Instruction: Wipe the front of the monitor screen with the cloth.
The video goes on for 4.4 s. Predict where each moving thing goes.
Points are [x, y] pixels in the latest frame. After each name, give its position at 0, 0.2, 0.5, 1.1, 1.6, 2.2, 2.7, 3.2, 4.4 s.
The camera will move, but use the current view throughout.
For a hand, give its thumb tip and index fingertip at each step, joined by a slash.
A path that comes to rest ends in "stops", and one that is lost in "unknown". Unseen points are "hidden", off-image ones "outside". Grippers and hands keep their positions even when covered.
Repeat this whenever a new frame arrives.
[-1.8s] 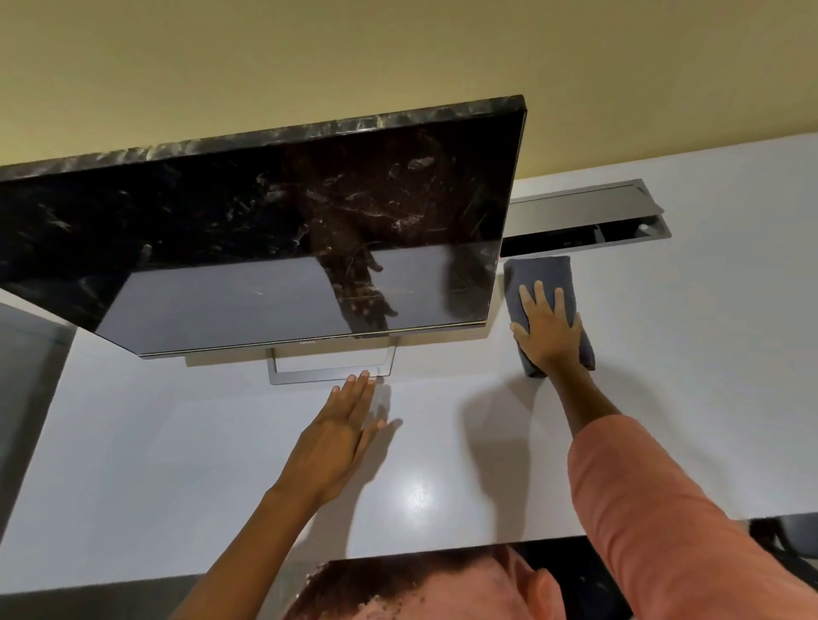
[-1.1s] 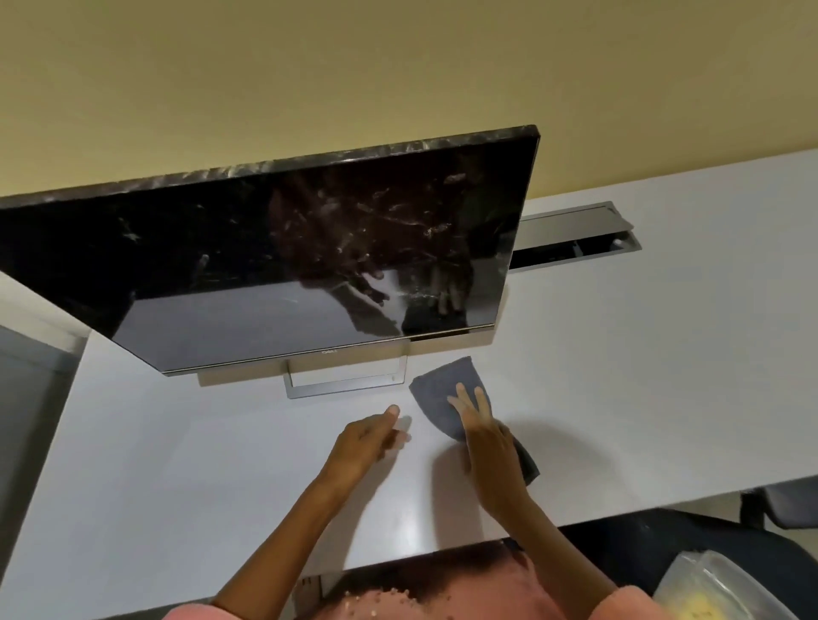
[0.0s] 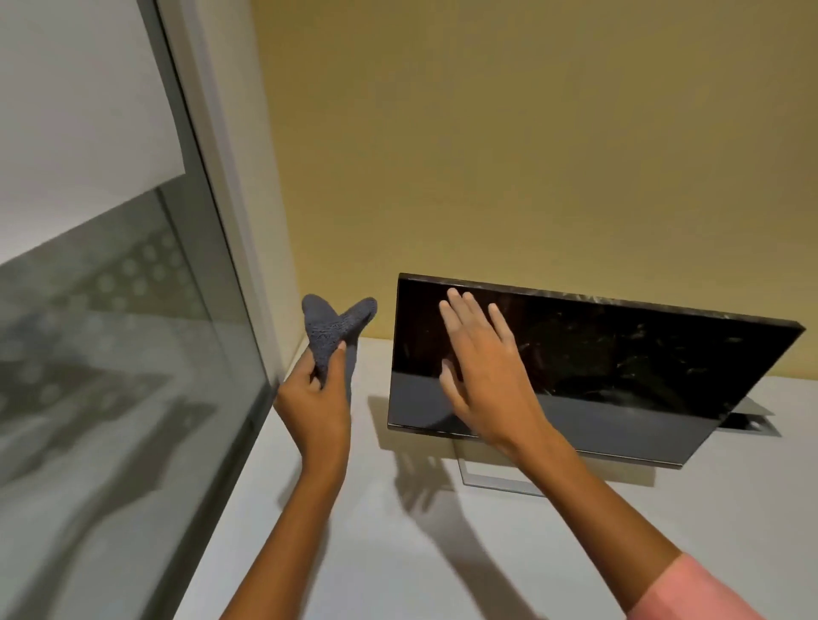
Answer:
gray-blue cleaning cloth: [334, 343] [342, 338] [381, 297] [383, 341] [388, 319] [391, 301] [373, 444] [384, 378] [440, 287]
left hand: [338, 344]/[344, 355] [344, 311]/[344, 309] [396, 293]/[378, 256] [386, 368]/[368, 312] [390, 354]/[371, 295] [383, 335]/[381, 280] [377, 427]/[374, 386] [385, 382]/[382, 346] [427, 242]/[435, 244]
right hand: [446, 359]/[448, 298] [439, 330]/[444, 268] [443, 333]/[443, 273] [446, 333]/[442, 271] [444, 333]/[442, 270] [446, 337]/[444, 274] [447, 337]/[444, 273] [444, 340]/[445, 275] [429, 282]/[457, 232]

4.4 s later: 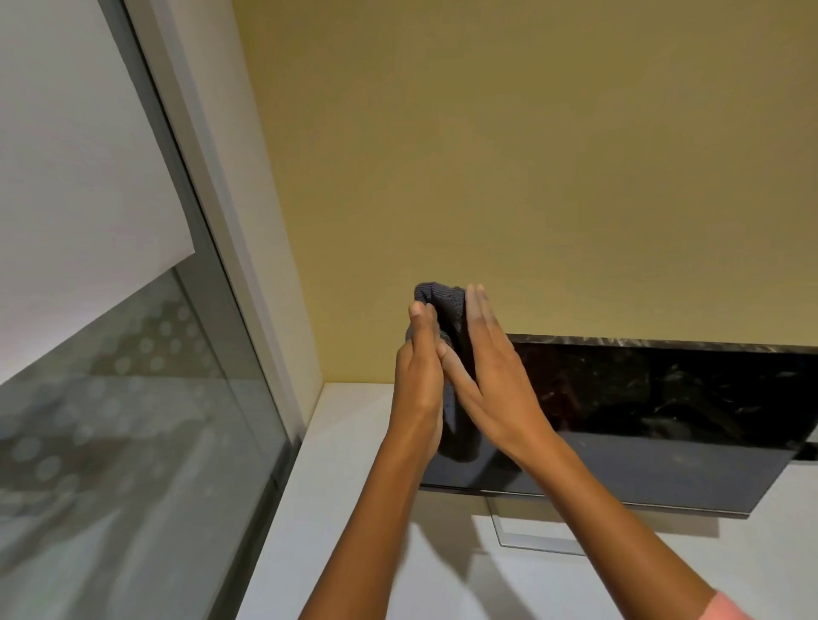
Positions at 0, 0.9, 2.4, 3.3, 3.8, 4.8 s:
gray-blue cleaning cloth: [449, 352] [435, 364] [483, 368] [572, 366] [654, 372] [675, 372]
left hand: [430, 306]/[442, 301] [377, 320]/[407, 317] [421, 333]/[420, 316] [466, 346]/[438, 318] [496, 350]/[482, 323] [606, 352]/[596, 324]
right hand: [438, 344]/[462, 289] [404, 363]/[445, 316] [445, 354]/[444, 312] [549, 371]/[539, 315] [633, 377]/[615, 316] [661, 374]/[641, 317]

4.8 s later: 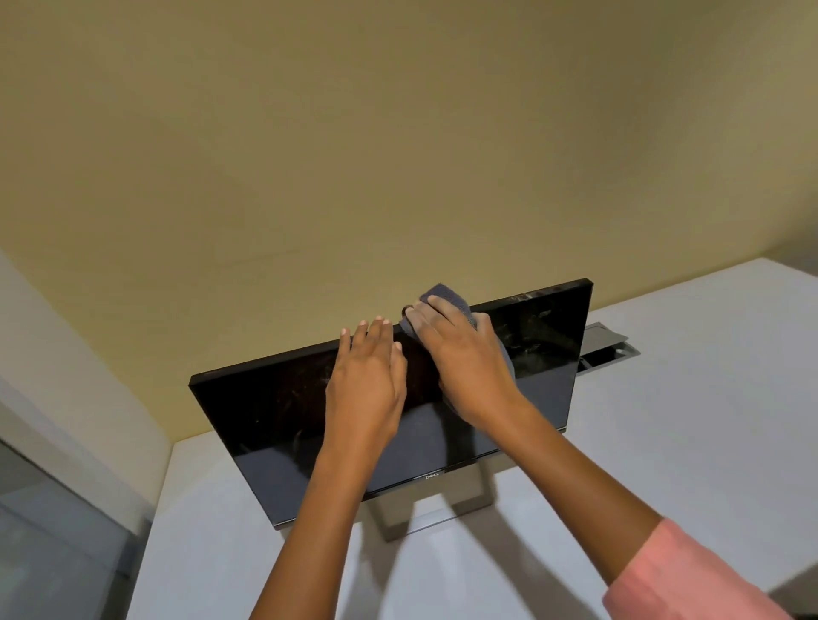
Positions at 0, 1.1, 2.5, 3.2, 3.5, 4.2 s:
gray-blue cleaning cloth: [458, 339] [601, 315] [579, 433] [568, 465] [549, 439] [508, 350]
left hand: [390, 341]/[382, 313] [456, 323]/[442, 298] [572, 299]/[566, 276] [568, 304]/[564, 279] [517, 315]/[509, 289] [305, 321]/[319, 301]
right hand: [449, 344]/[419, 296] [596, 317]/[578, 267] [586, 404]/[576, 370] [571, 438]/[567, 412] [570, 418]/[573, 396] [513, 357]/[531, 285]

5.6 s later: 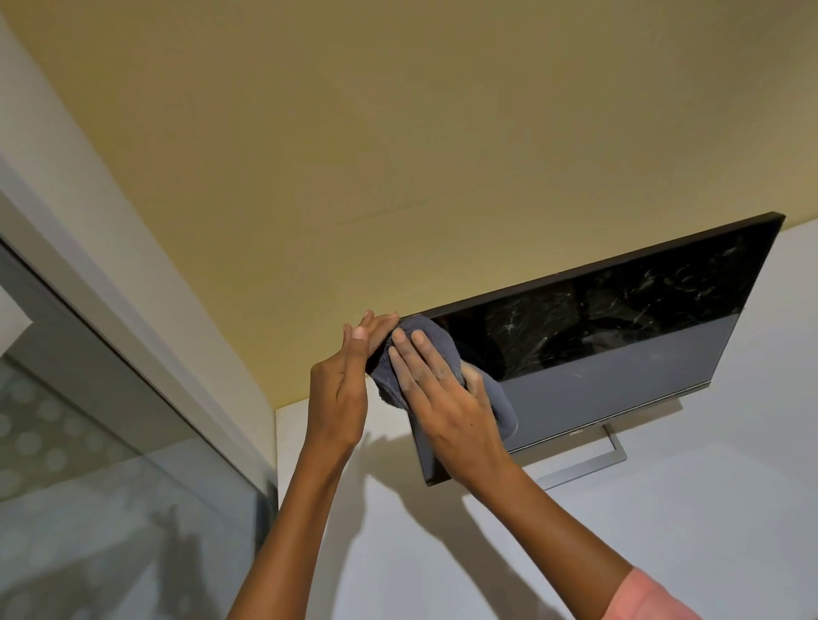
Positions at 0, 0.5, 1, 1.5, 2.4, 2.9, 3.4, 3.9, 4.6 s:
gray-blue cleaning cloth: [435, 377] [443, 400] [446, 368] [443, 401] [479, 396] [545, 333] [533, 367] [601, 317] [590, 319]
left hand: [360, 327]/[402, 319] [364, 338]/[397, 320] [364, 333]/[398, 317] [372, 338]/[394, 316] [377, 339]/[398, 318] [459, 310]/[453, 290] [484, 301]/[478, 284] [534, 291]/[525, 268] [554, 285]/[553, 267]
right hand: [419, 377]/[399, 339] [449, 410]/[437, 362] [457, 365]/[424, 326] [442, 426]/[431, 365] [490, 423]/[472, 356] [560, 361]/[533, 296] [534, 382]/[514, 329] [609, 348]/[602, 277] [589, 338]/[583, 277]

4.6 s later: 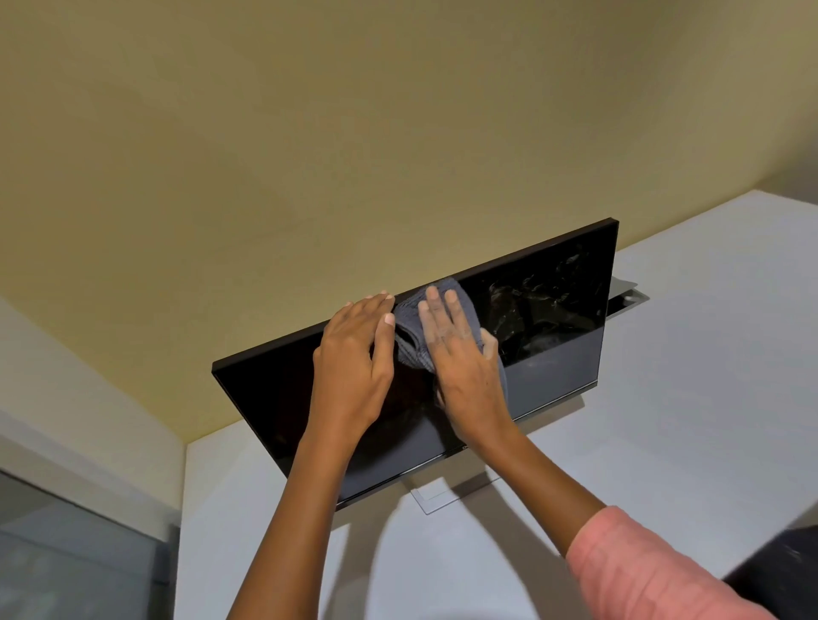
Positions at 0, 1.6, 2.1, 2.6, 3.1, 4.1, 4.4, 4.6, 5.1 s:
gray-blue cleaning cloth: [445, 341] [496, 370] [553, 291] [519, 354] [578, 301] [571, 309] [542, 376] [506, 390] [569, 309]
left hand: [384, 316]/[391, 295] [462, 285]/[462, 266] [458, 285]/[466, 268] [459, 286]/[466, 269] [461, 283]/[468, 269] [462, 283]/[468, 270] [462, 288]/[467, 270] stops
right hand: [450, 359]/[430, 301] [492, 379]/[519, 320] [554, 313]/[585, 250] [511, 358]/[543, 299] [579, 299]/[617, 256] [572, 307]/[610, 264] [543, 373]/[581, 344] [502, 385]/[542, 344] [568, 308]/[605, 261]

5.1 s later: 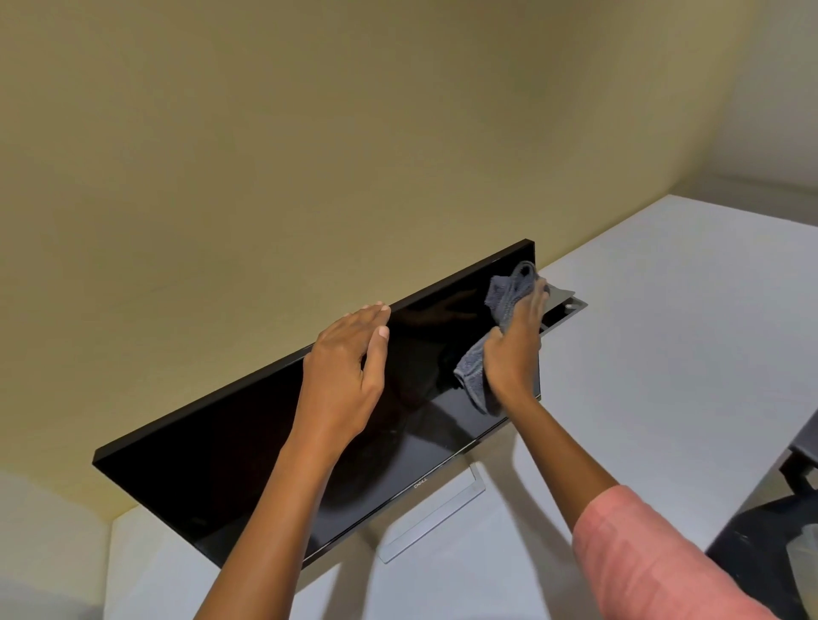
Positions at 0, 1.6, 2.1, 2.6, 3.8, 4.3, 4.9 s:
gray-blue cleaning cloth: [501, 332] hidden [407, 417] [286, 499] [225, 466] [309, 505] [231, 515]

